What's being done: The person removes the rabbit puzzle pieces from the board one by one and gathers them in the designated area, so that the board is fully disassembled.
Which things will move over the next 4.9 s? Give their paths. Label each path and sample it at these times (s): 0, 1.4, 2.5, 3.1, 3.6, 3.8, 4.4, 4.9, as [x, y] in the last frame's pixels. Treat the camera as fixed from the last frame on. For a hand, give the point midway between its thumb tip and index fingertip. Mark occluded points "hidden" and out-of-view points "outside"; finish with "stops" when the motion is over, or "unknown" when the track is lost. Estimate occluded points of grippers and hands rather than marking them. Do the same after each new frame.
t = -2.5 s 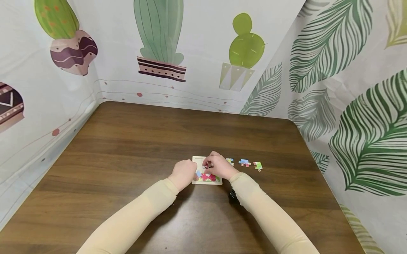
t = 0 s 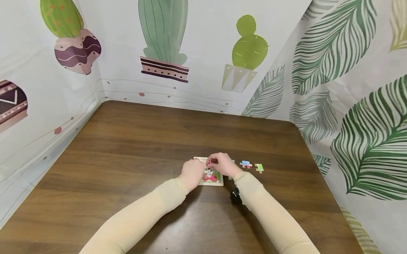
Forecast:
white and pink rabbit-face puzzle piece: [209, 170] [241, 176] [244, 179] stops
right hand: [208, 166] [241, 170] [242, 172] [233, 168] [219, 166] [218, 168] [215, 171] [215, 171]

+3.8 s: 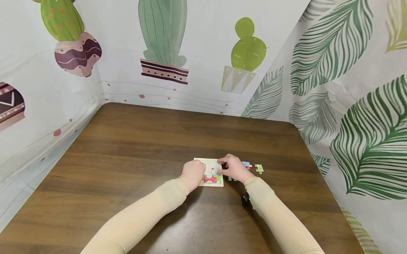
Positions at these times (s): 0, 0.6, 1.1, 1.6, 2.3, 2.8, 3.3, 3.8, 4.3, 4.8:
white, blue and green puzzle piece: [215, 171] [216, 171] [215, 171] [215, 171] [216, 171] [218, 170] [232, 171] [248, 174] [259, 180] [259, 180]
right hand: [218, 168] [215, 172] [215, 172] [215, 170] [217, 167] [222, 166] [234, 167] [251, 171] [261, 177] [260, 176]

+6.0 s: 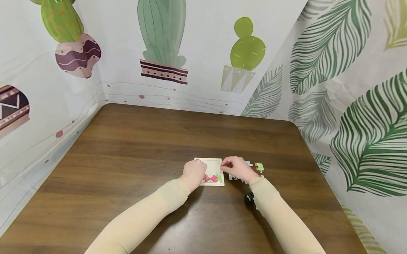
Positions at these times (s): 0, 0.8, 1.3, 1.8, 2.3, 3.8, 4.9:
blue and yellow corner puzzle piece: hidden hidden [200, 176] [201, 176] [201, 176] [211, 176] [237, 189]
left hand: [205, 177] [203, 174] [197, 180] stops
right hand: [222, 169] [204, 173] [200, 179] [200, 178] [201, 177] [212, 170] [236, 184]

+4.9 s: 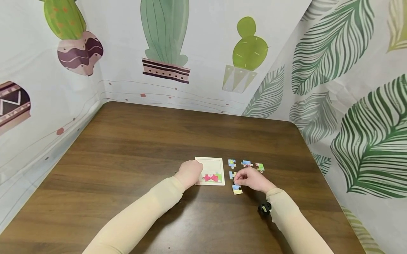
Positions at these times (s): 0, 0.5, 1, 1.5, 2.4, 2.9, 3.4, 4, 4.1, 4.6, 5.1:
red and cream puzzle piece: [208, 178] [208, 178] [208, 178] [208, 178] [207, 178] [207, 178] [207, 178] [210, 175] [214, 175] [234, 181] [248, 188]
right hand: [236, 184] [234, 184] [226, 177] [209, 176] [209, 179] [209, 177] [210, 176] [214, 174] [216, 174] [236, 182] [250, 188]

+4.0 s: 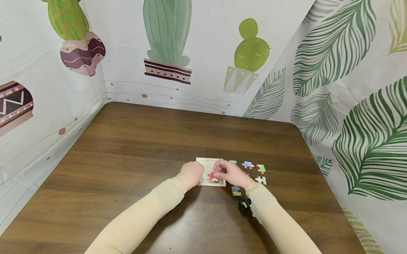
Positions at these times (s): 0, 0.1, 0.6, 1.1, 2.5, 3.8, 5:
red and cream puzzle piece: [212, 176] [215, 176] [235, 182] [249, 189] stops
right hand: [215, 175] [217, 174] [238, 183] [251, 189] [241, 181] [220, 180] [224, 173]

